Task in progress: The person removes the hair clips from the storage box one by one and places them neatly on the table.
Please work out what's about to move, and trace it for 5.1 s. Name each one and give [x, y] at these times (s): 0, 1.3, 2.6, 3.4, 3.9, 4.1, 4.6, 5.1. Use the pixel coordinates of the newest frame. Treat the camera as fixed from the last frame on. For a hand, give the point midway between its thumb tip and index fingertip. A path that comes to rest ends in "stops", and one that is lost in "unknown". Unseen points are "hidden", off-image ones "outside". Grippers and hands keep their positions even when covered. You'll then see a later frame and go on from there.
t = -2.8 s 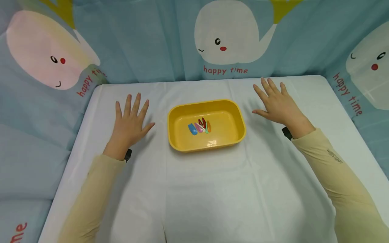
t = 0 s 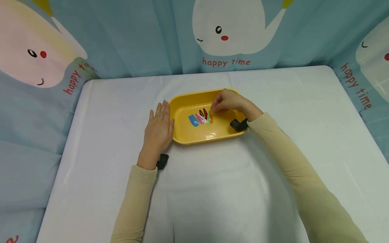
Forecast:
orange hair clip: [211, 118] [212, 120] [214, 117] [224, 101] [238, 102] [244, 99] [255, 98] [251, 104]
right hand: [210, 110] [210, 117] [209, 115] [223, 100] [237, 101] [242, 98] [254, 98] [249, 104]

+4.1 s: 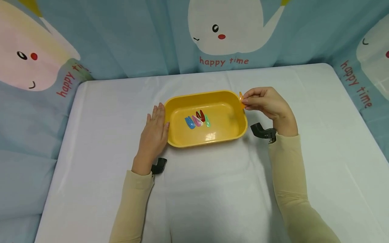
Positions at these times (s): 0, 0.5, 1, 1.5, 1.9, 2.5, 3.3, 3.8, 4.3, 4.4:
orange hair clip: [242, 101] [253, 99] [249, 105] [247, 109] stops
right hand: [240, 99] [252, 98] [248, 104] [245, 107] [245, 107] [246, 107] [249, 107] [253, 101] [250, 97] [249, 97]

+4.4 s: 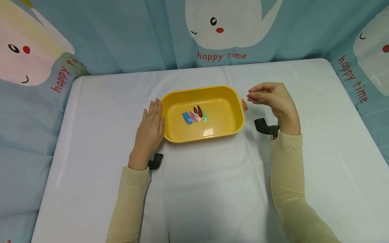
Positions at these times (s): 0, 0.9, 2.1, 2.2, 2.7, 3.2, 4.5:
right hand: [247, 92] [223, 94] [199, 107] [199, 108] [204, 114] stops

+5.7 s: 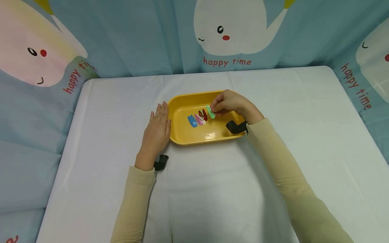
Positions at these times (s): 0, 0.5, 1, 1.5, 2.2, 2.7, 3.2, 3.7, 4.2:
green hair clip: [210, 111] [219, 108] [230, 106] [238, 104] [252, 100] [255, 104] [253, 108] stops
right hand: [208, 110] [218, 106] [228, 105] [238, 103] [251, 98] [254, 102] [252, 105] stops

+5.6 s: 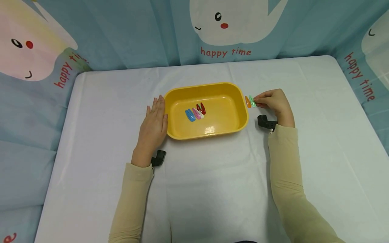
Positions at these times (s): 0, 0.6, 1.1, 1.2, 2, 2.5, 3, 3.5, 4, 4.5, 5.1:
right hand: [252, 100] [253, 98] [255, 97] [255, 97] [256, 94] [250, 87] [223, 86] [204, 92] [198, 98] [201, 105] [201, 109]

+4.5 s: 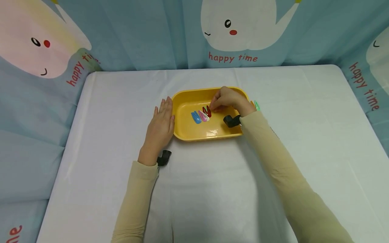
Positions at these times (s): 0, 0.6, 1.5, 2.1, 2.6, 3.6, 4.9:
red hair clip: [209, 111] [209, 112] [212, 110] [217, 105] [231, 104] [248, 98] [263, 99]
right hand: [207, 108] [207, 111] [208, 109] [215, 105] [228, 105] [246, 98] [262, 97]

